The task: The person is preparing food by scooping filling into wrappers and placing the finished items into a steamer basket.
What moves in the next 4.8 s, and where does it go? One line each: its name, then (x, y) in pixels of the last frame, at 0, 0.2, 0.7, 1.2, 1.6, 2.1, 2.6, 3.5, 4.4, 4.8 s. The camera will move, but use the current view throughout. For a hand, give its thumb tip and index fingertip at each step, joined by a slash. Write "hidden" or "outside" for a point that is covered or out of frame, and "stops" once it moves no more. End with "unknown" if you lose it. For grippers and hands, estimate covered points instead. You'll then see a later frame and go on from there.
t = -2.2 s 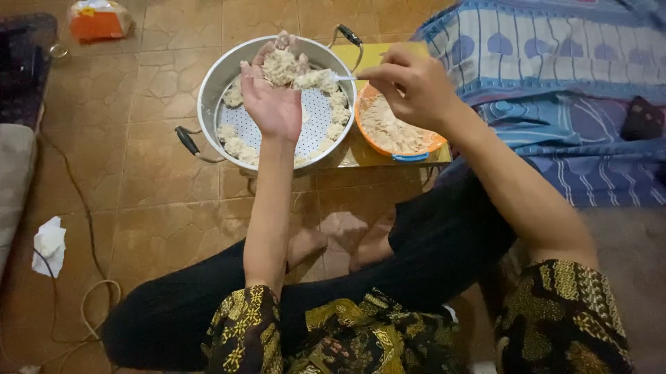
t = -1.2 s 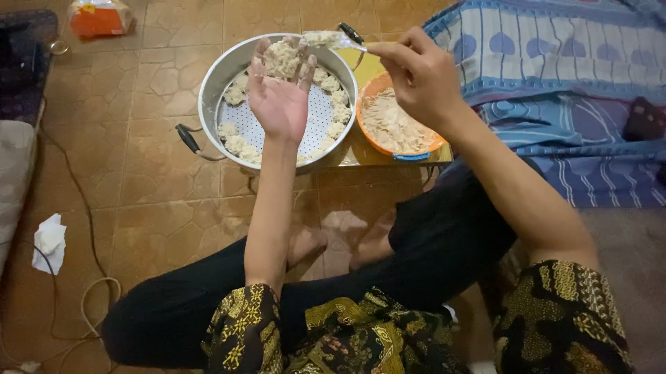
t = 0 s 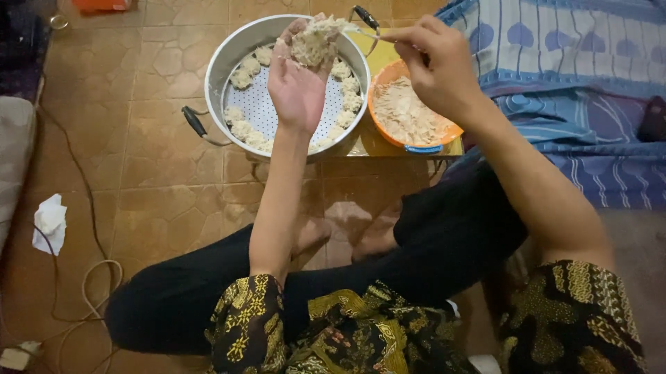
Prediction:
metal fork coated with filling: (359, 31) (351, 34) (324, 23) (310, 30) outside (316, 37) (311, 17) (328, 25) (323, 43) (308, 63)
pale lumpy dumpling: (310, 47) (306, 47) (279, 46) (268, 54) (263, 55) (260, 50) (254, 51) (258, 53) (263, 57) (257, 60)
left hand: (281, 45)/(298, 23) (277, 47)/(294, 23) (248, 47)/(260, 15) (234, 55)/(255, 28) (231, 60)/(250, 29) (231, 56)/(247, 25) (223, 61)/(237, 28) (227, 60)/(240, 29) (225, 68)/(230, 33) (225, 71)/(235, 34)
right hand: (396, 42)/(382, 34) (388, 45)/(372, 39) (358, 35)/(338, 21) (348, 41)/(328, 24) (353, 10)/outside (358, 45)/(336, 37) (358, 28)/(333, 15) (369, 29)/(349, 23) (365, 45)/(347, 38) (348, 71)/(327, 60)

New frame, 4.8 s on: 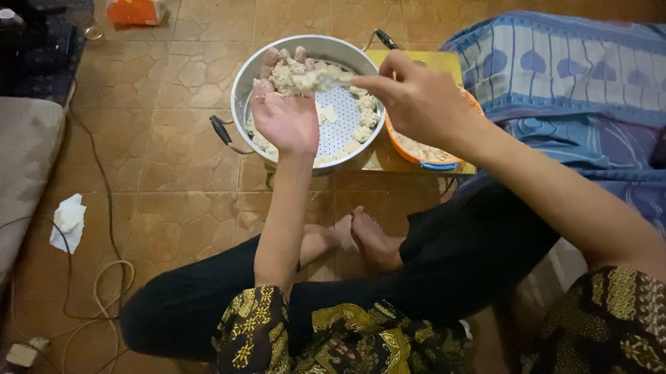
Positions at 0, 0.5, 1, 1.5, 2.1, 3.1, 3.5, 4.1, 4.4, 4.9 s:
metal fork coated with filling: (337, 81) (338, 78) (332, 82) (340, 65) (339, 68) (339, 74) (340, 70) (339, 79) (340, 76) (338, 86)
right hand: (374, 90)/(355, 80) (375, 87)/(355, 82) (383, 86)/(355, 82) (391, 70)/(359, 72) (389, 68)/(356, 69) (391, 79)/(360, 77) (393, 72)/(360, 73) (381, 80)/(359, 79) (382, 79)/(360, 76) (379, 91)/(356, 85)

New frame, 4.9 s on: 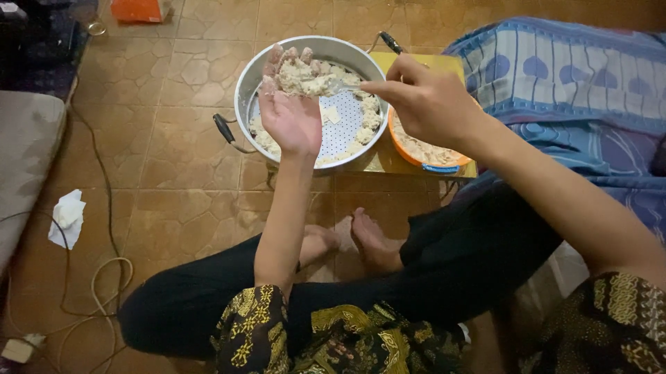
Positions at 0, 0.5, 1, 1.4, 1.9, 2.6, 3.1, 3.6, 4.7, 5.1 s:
metal fork coated with filling: (344, 86) (349, 78) (353, 68) (347, 80) (353, 69) (339, 81) (338, 91) (337, 79) (340, 70) (342, 80)
left hand: (265, 82)/(276, 48) (263, 81)/(271, 47) (257, 82)/(265, 49) (262, 80)/(278, 45) (268, 75)/(275, 51) (262, 82)/(266, 59) (260, 81)/(273, 53) (261, 81)/(272, 52) (267, 83)/(276, 54) (260, 87)/(267, 59)
right hand: (385, 92)/(362, 85) (388, 83)/(368, 78) (395, 77)/(375, 68) (387, 84)/(368, 76) (394, 76)/(374, 72) (379, 95)/(360, 84) (381, 97)/(357, 92) (390, 86)/(362, 83) (396, 77)/(362, 76) (383, 92)/(361, 82)

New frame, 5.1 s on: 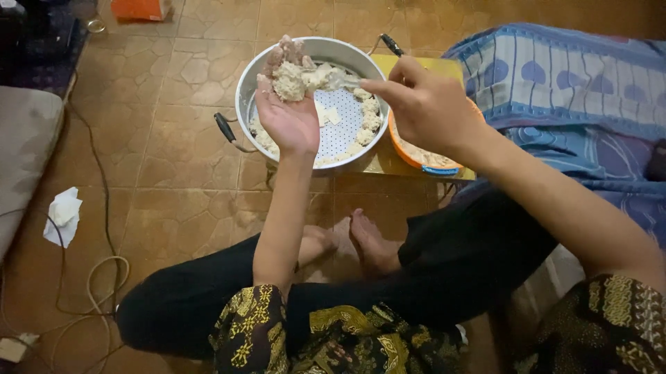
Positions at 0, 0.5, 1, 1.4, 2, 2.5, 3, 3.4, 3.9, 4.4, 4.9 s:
metal fork coated with filling: (344, 81) (349, 74) (350, 69) (348, 71) (346, 74) (341, 93) (355, 68) (348, 84) (356, 80) (354, 68) (360, 75)
pale lumpy dumpling: (289, 82) (285, 79) (292, 82) (293, 82) (292, 80) (294, 78) (298, 78) (301, 75) (299, 75) (303, 61) (306, 82)
left hand: (262, 87)/(269, 60) (258, 83)/(263, 61) (265, 80)/(277, 60) (266, 82)/(276, 60) (265, 78)/(277, 56) (264, 82)/(279, 52) (271, 77)/(267, 46) (273, 79)/(275, 42) (271, 83)/(271, 45) (266, 79)/(264, 46) (269, 77)/(290, 55)
right hand: (385, 93)/(363, 83) (388, 83)/(368, 78) (392, 77)/(371, 69) (390, 82)/(370, 73) (392, 82)/(366, 79) (388, 95)/(362, 91) (401, 78)/(377, 71) (393, 87)/(367, 84) (398, 87)/(375, 81) (405, 79)/(372, 69) (401, 84)/(378, 77)

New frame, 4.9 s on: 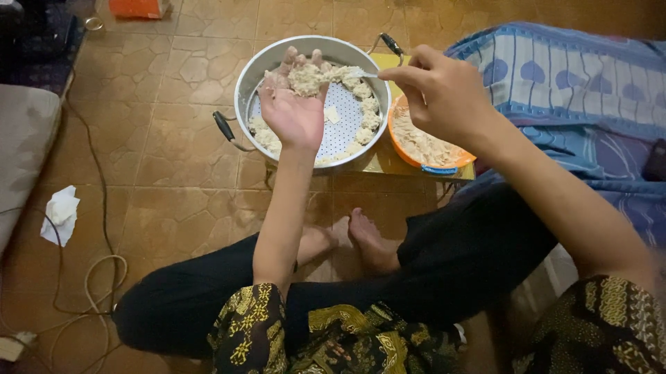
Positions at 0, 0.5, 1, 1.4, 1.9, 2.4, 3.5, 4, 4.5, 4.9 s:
metal fork coated with filling: (361, 74) (357, 66) (352, 89) (365, 68) (374, 40) (376, 56) (374, 64) stops
pale lumpy dumpling: (306, 80) (305, 67) (305, 77) (315, 72) (317, 87) (318, 125) hidden hidden hidden hidden
left hand: (269, 76)/(290, 53) (276, 76)/(287, 50) (270, 79)/(290, 48) (272, 79)/(285, 44) (315, 75)/(324, 65) (312, 134)/(327, 113) (256, 99)/(261, 104) (269, 114)/(266, 103) (253, 97)/(260, 88) (249, 97)/(255, 97)
right hand: (402, 82)/(379, 75) (404, 76)/(377, 68) (390, 94)/(370, 89) (404, 77)/(384, 70) (415, 55)/(399, 46) (418, 64)/(401, 60) (410, 70)/(394, 63) stops

